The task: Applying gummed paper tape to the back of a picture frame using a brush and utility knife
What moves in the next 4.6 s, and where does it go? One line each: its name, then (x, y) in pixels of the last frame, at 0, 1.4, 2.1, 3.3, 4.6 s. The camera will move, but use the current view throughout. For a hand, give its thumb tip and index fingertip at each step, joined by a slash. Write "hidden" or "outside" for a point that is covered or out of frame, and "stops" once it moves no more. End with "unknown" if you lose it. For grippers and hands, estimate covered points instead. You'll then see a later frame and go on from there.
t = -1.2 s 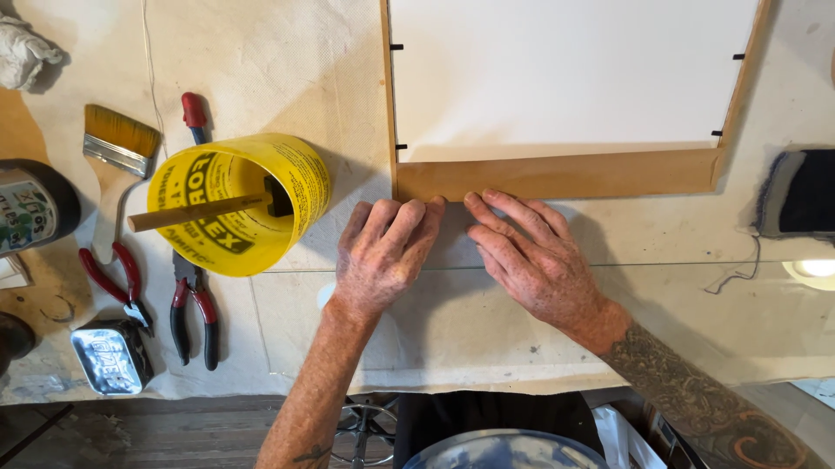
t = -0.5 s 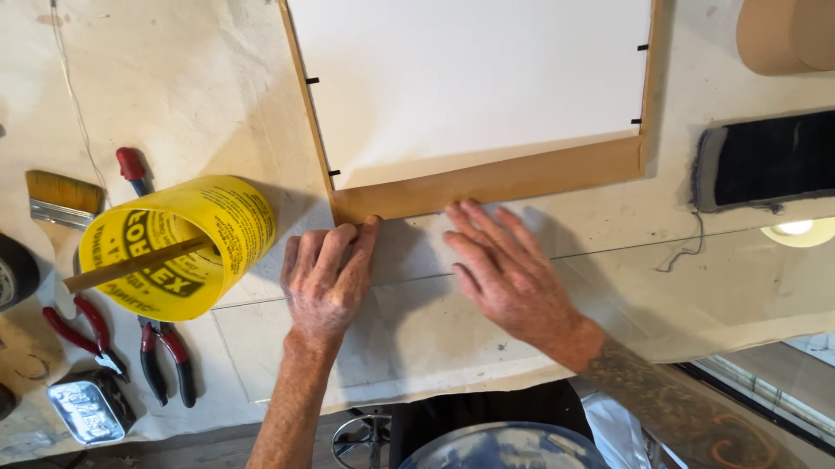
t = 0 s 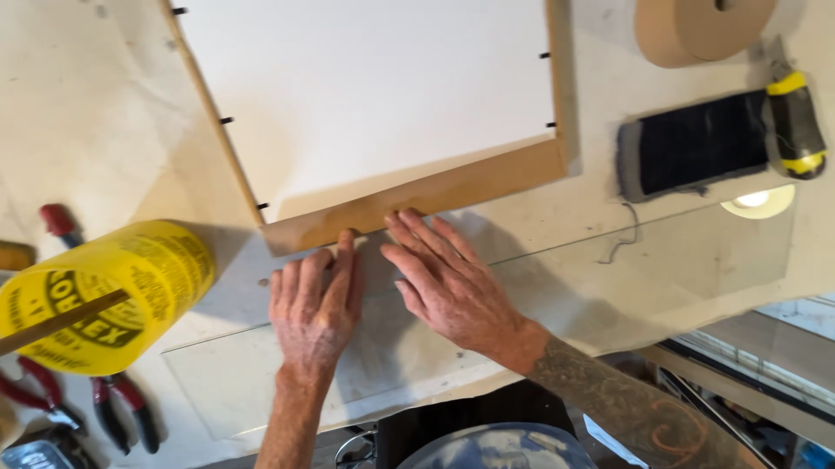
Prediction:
strip of brown gummed paper tape: (417, 198) (423, 219) (407, 206) (390, 208) (379, 211)
left hand: (347, 253)/(347, 236) (433, 399)/(446, 249) (287, 271)/(269, 262) (266, 260)/(264, 265) (265, 263)/(264, 264)
right hand: (397, 276)/(386, 242) (506, 377)/(490, 294) (546, 185)/(550, 178) (458, 203)/(458, 203) (295, 250)/(290, 250)

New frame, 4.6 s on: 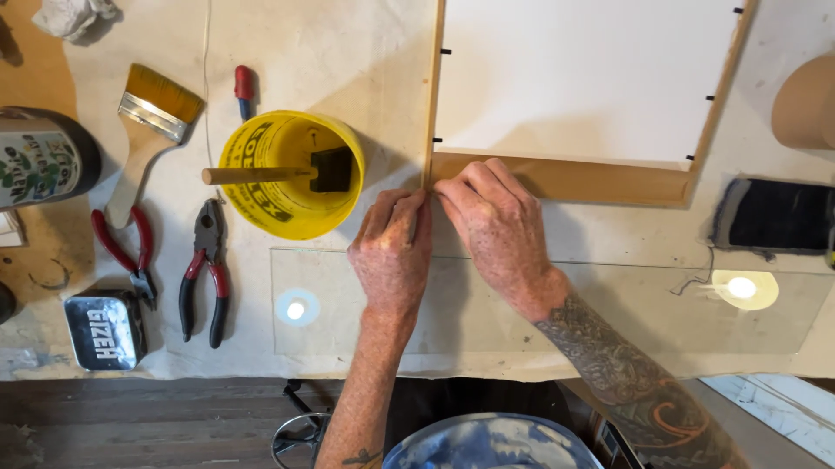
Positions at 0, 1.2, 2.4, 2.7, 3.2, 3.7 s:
left hand: (419, 195)/(424, 195) (421, 195)/(438, 192) (424, 190)/(427, 185) (422, 186)/(414, 166) (424, 189)/(427, 181) (425, 233)/(429, 219)
right hand: (448, 193)/(448, 191) (619, 203)/(617, 204) (535, 198)/(535, 194) (460, 192)/(459, 188) (490, 195)/(494, 197) (628, 235)/(643, 210)

